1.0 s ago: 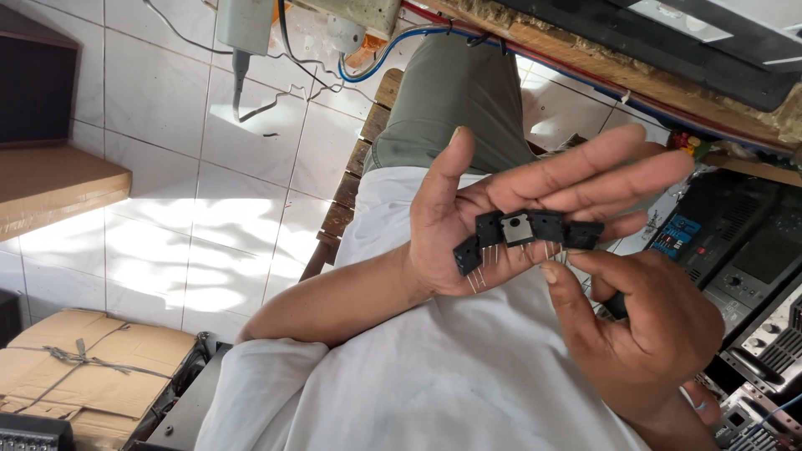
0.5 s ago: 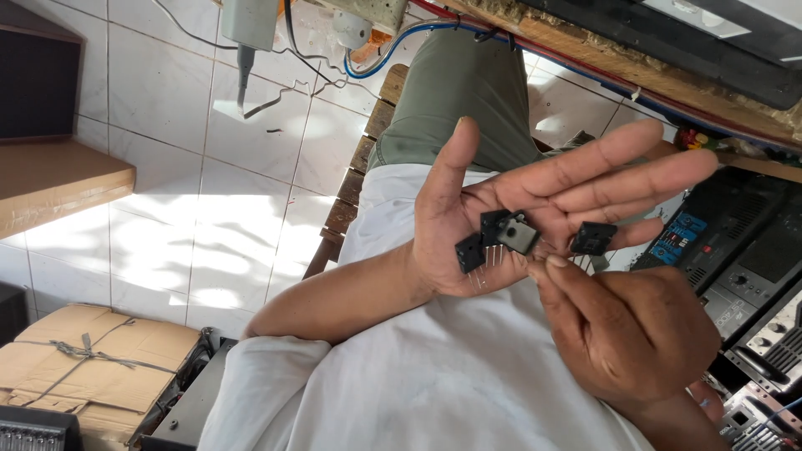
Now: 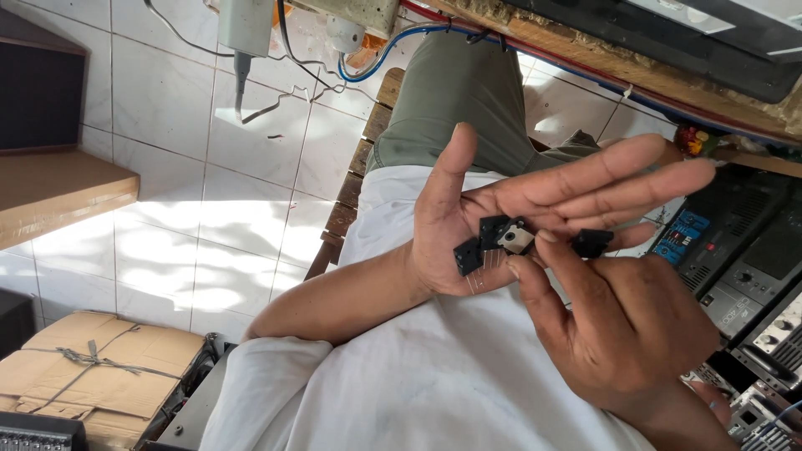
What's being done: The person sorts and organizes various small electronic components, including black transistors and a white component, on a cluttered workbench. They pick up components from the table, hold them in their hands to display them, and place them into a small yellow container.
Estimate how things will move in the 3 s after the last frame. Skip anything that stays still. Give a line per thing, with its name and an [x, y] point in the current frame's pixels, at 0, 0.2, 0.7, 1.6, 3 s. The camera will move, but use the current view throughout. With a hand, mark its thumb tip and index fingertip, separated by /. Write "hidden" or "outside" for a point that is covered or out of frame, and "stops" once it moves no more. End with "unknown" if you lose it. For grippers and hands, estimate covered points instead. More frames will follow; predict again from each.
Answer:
bunch of black transistors: [496, 241] [498, 241] [503, 224] [508, 219] [506, 218]
black transistor: [591, 242] [594, 234] [584, 215] [585, 208] [610, 195]
left hand: [461, 132]/[660, 153] [458, 137]/[654, 144] [458, 129]/[632, 114] [453, 128]/[618, 99] [452, 111]/[619, 96]
right hand: [520, 267]/[551, 231] [515, 260]/[548, 231] [463, 295]/[507, 273] [535, 300]/[552, 270] [624, 233]/[603, 236]

